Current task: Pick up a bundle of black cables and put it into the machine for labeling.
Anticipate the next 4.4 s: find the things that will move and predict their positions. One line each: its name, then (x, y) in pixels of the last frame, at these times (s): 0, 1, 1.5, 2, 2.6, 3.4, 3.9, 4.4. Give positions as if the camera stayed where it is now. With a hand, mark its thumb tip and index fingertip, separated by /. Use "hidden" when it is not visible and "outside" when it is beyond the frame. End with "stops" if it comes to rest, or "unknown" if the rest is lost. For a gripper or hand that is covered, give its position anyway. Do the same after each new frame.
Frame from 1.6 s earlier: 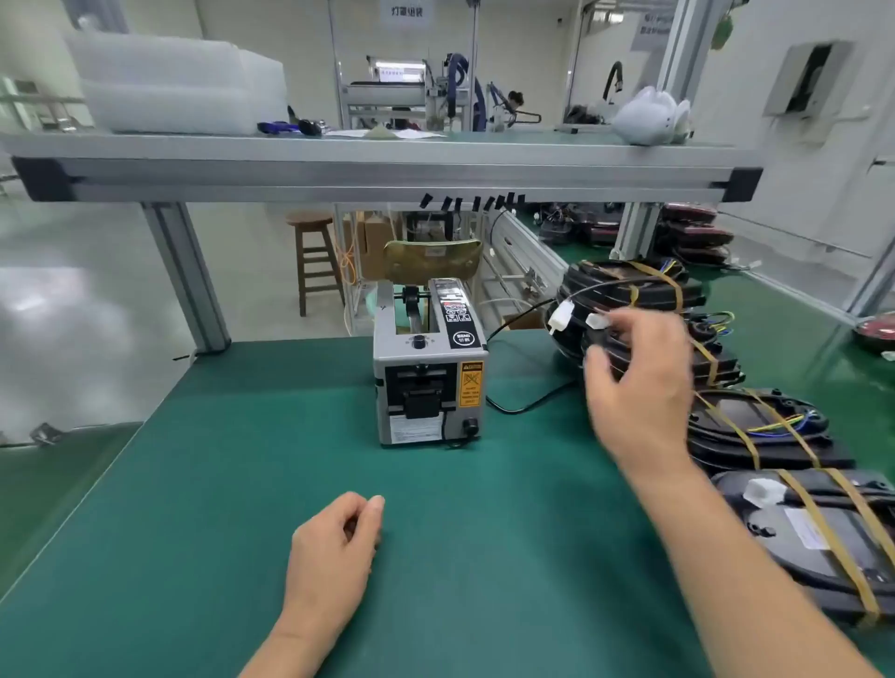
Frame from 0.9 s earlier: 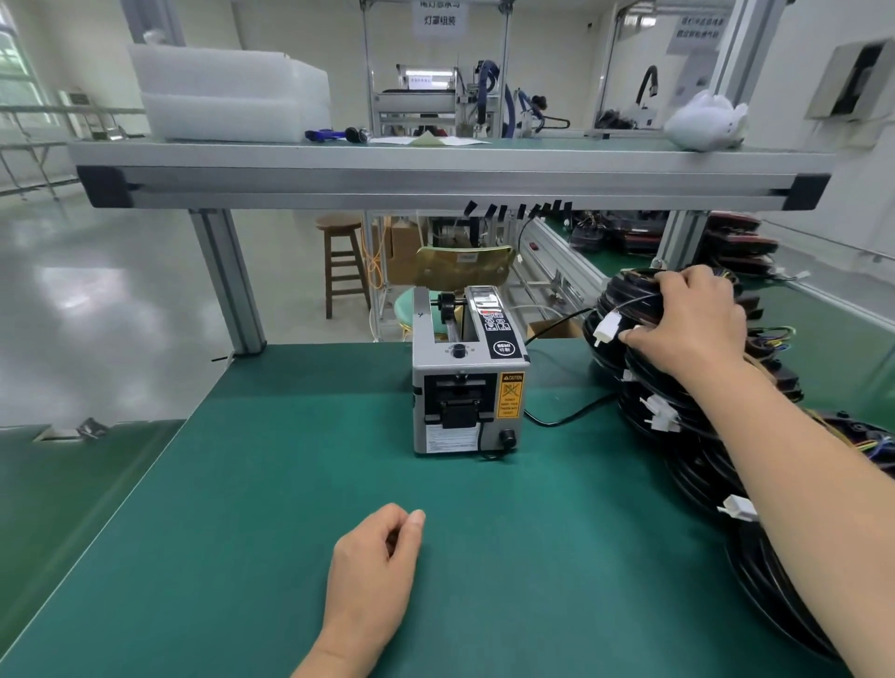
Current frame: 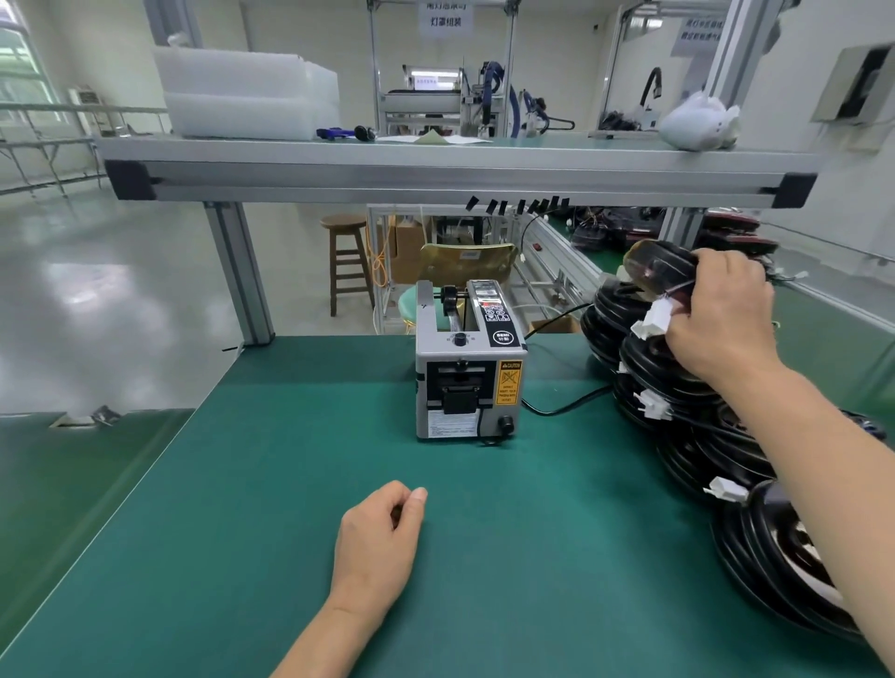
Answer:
black lamp housing with cable and rubber bands: (674, 275) (532, 457) (455, 505) (443, 500) (439, 461) (436, 463) (421, 452) (410, 456)
left hand: (416, 488)/(402, 526) (410, 461)/(426, 500) (438, 450)/(440, 472) (425, 469)/(411, 449) (442, 461)/(420, 410) (438, 480)/(422, 407) (427, 474)/(409, 413) (404, 431)/(396, 420)
right hand: (679, 302)/(702, 270) (538, 526)/(542, 471) (509, 556)/(468, 523) (572, 524)/(495, 467) (474, 462)/(471, 406) (467, 406)/(470, 400) (468, 385)/(472, 389) (462, 387)/(470, 392)

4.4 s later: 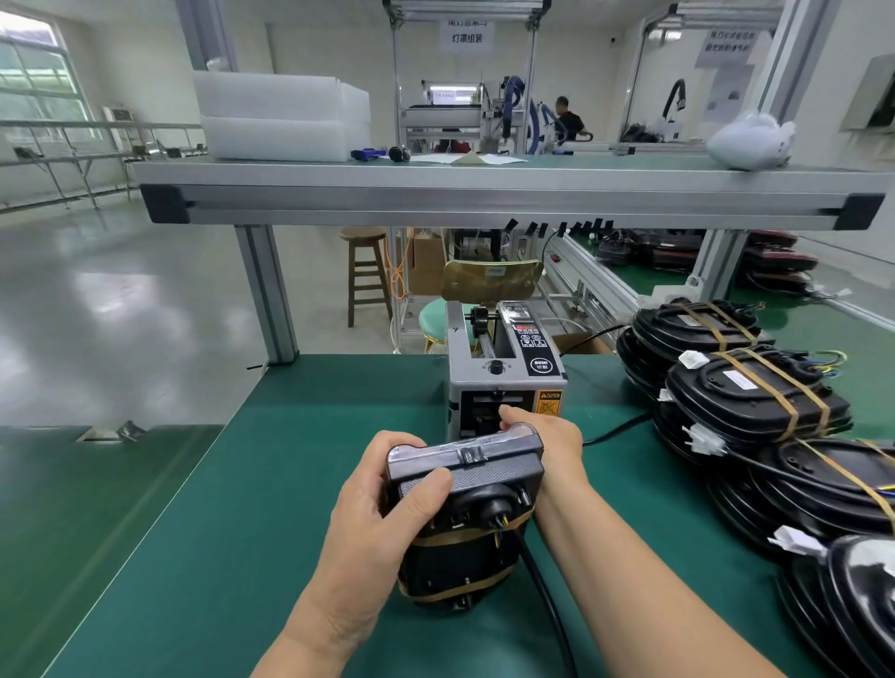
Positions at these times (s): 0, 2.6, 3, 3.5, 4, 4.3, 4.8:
black lamp housing with cable and rubber bands: (463, 514) (458, 515) (450, 512) (442, 511) (433, 510) (425, 507) (422, 505)
left hand: (453, 483)/(439, 466) (441, 449)/(429, 465) (427, 453)/(416, 462) (412, 455)/(408, 465) (398, 446)/(397, 466) (399, 447)/(388, 467) (411, 447)/(391, 463)
right hand: (498, 419)/(506, 424) (497, 414)/(505, 421) (509, 415)/(512, 428) (490, 419)/(502, 434) (510, 404)/(508, 410) (505, 406)/(497, 410) (507, 417)/(499, 419)

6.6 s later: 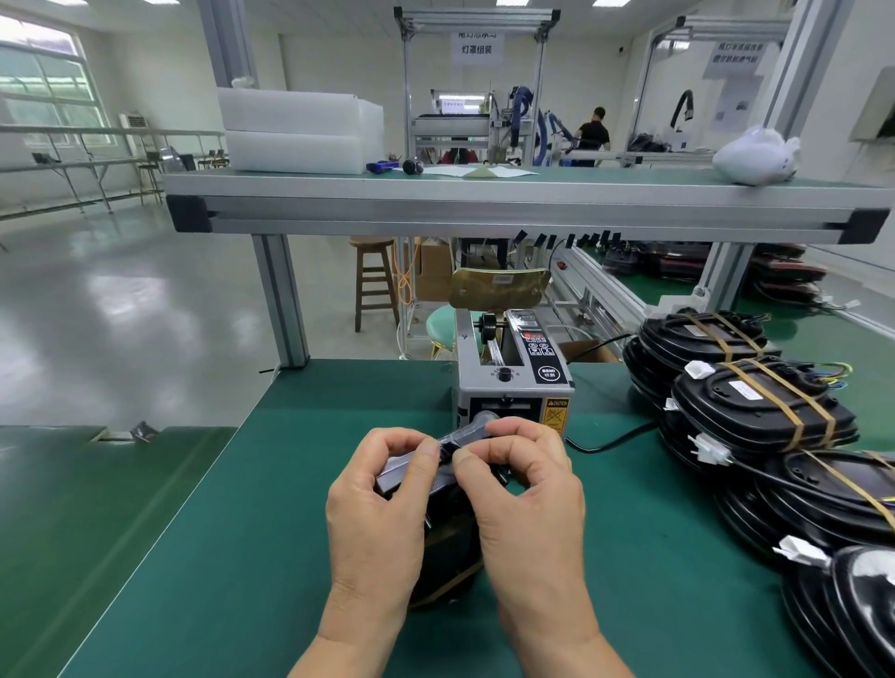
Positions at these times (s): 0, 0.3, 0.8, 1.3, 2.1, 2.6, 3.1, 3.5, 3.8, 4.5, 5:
left hand: (439, 437)/(433, 446) (434, 438)/(435, 449) (443, 447)/(439, 451) (442, 445)/(439, 448) (451, 451)/(447, 453) (429, 439)/(429, 444) (424, 437)/(426, 449) (441, 449)/(429, 454) (445, 453)/(432, 454) (438, 449)/(428, 452) (418, 461)/(417, 458)
right hand: (456, 456)/(454, 445) (451, 460)/(451, 473) (450, 459)/(454, 475) (461, 436)/(446, 431) (452, 433)/(470, 463) (459, 419)/(477, 450) (441, 426)/(464, 455) (434, 428)/(461, 453) (435, 429)/(460, 453) (451, 417)/(484, 431) (425, 445)/(456, 427)

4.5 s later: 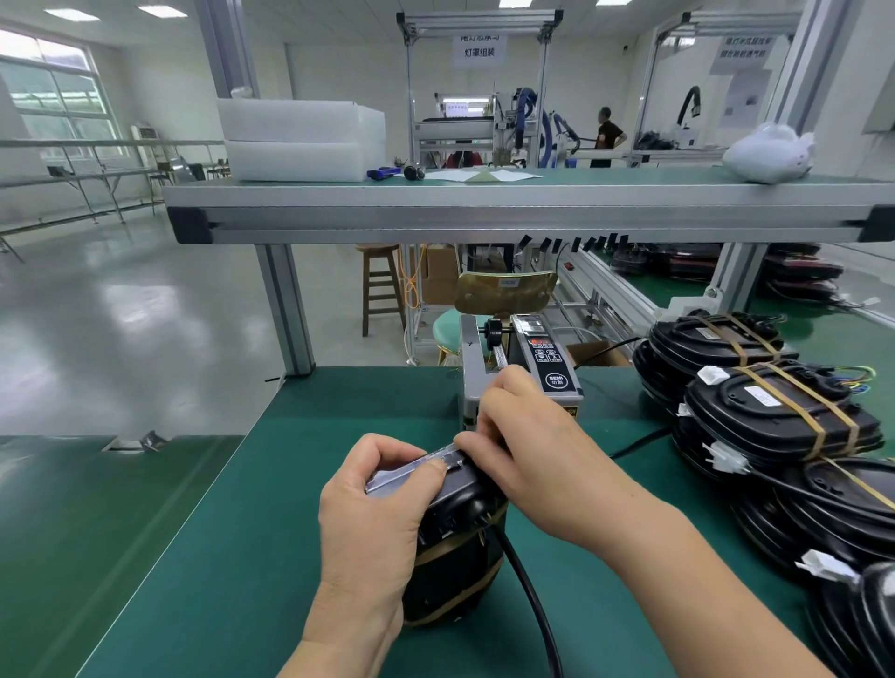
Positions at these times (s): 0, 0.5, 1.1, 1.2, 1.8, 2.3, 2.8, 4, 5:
black lamp housing with cable and rubber bands: (446, 531) (437, 531) (424, 528) (430, 532) (480, 536) (494, 541) (467, 540) stops
small piece of clear tape: hidden hidden hidden hidden hidden hidden hidden (493, 429) (419, 522)
left hand: (442, 462)/(431, 465) (421, 475)/(420, 473) (377, 448)/(378, 478) (371, 459)/(375, 486) (467, 535)/(454, 473) (467, 565)/(449, 501) (440, 570)/(425, 504) (465, 556)/(443, 501) (460, 561)/(444, 501)
right hand: (455, 428)/(489, 443) (428, 458)/(460, 439) (456, 467)/(447, 433) (451, 562)/(446, 458) (497, 557)/(488, 498) (503, 462)/(498, 453) (522, 435)/(521, 438) (494, 424)/(496, 425) (435, 520)/(426, 542)

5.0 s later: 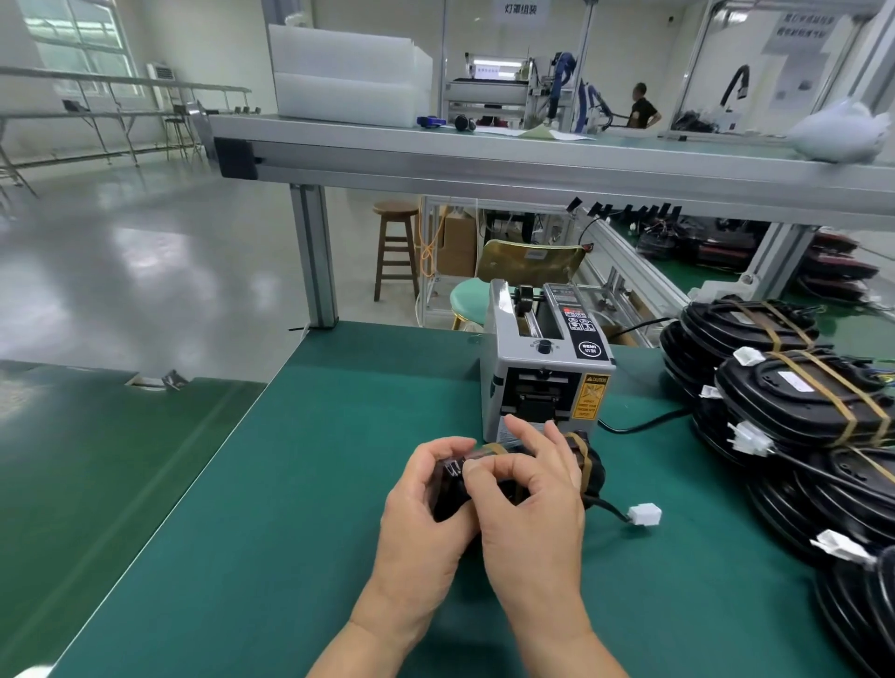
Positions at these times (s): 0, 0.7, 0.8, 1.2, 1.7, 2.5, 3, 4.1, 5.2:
black lamp housing with cable and rubber bands: (503, 489) (503, 485) (503, 484) (503, 484) (506, 484) (498, 478) (517, 483) (530, 484) (569, 590)
grey tape dispenser machine: (545, 362) (545, 362) (545, 362) (545, 362) (545, 362) (545, 362) (545, 362) (551, 375) (577, 416)
left hand: (491, 507)/(478, 451) (486, 503)/(476, 450) (486, 504)/(478, 450) (483, 505)/(478, 451) (466, 458)/(479, 456) (453, 463)/(480, 458) (472, 453)/(482, 438) (519, 478)/(494, 455) (538, 596)/(542, 527)
right hand: (468, 468)/(461, 486) (471, 466)/(464, 485) (470, 466)/(465, 484) (470, 468)/(465, 484) (467, 469)/(464, 487) (468, 448)/(491, 442) (578, 386)/(594, 364) (507, 389)/(520, 356) (606, 473)/(604, 476)

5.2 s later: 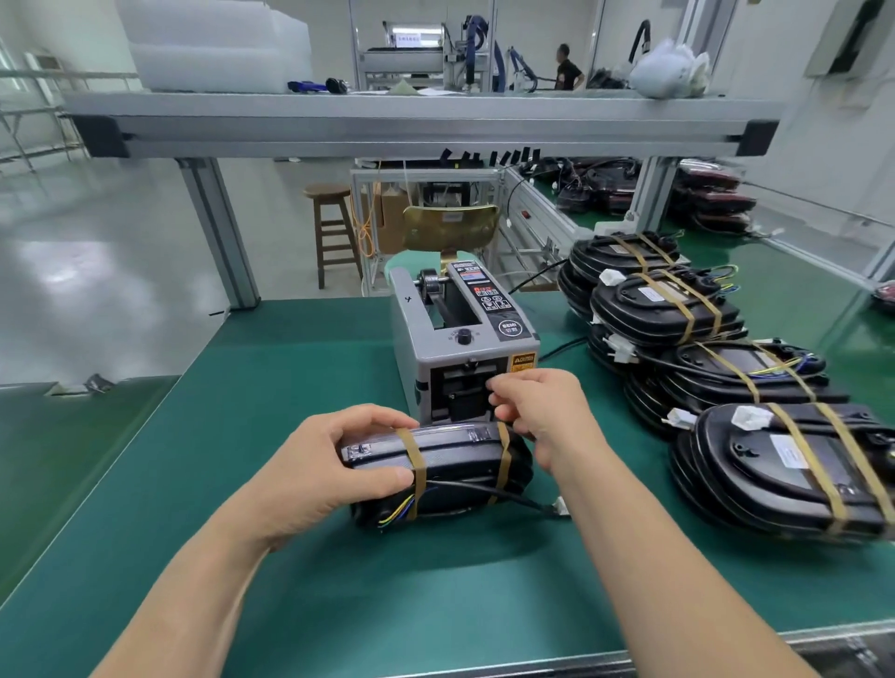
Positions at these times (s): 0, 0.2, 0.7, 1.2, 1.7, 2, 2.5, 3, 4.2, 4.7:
small piece of clear tape: hidden hidden hidden hidden (471, 408) (466, 418) (463, 423) (466, 425) hidden hidden
left hand: (410, 480)/(419, 430) (402, 486)/(414, 435) (394, 485)/(407, 436) (421, 492)/(398, 452) (441, 457)/(428, 425) (438, 463)/(441, 425) (440, 463)/(447, 424) (440, 461)/(462, 424) (440, 464)/(446, 417) (470, 448)/(470, 409)
right hand: (493, 390)/(489, 391) (492, 389)/(488, 395) (478, 384)/(484, 392) (485, 389)/(481, 396) (478, 402)/(476, 405) (475, 412)/(468, 432) (469, 420)/(465, 438) (469, 424)/(467, 441) (454, 416)/(479, 406) (481, 476)/(481, 424)

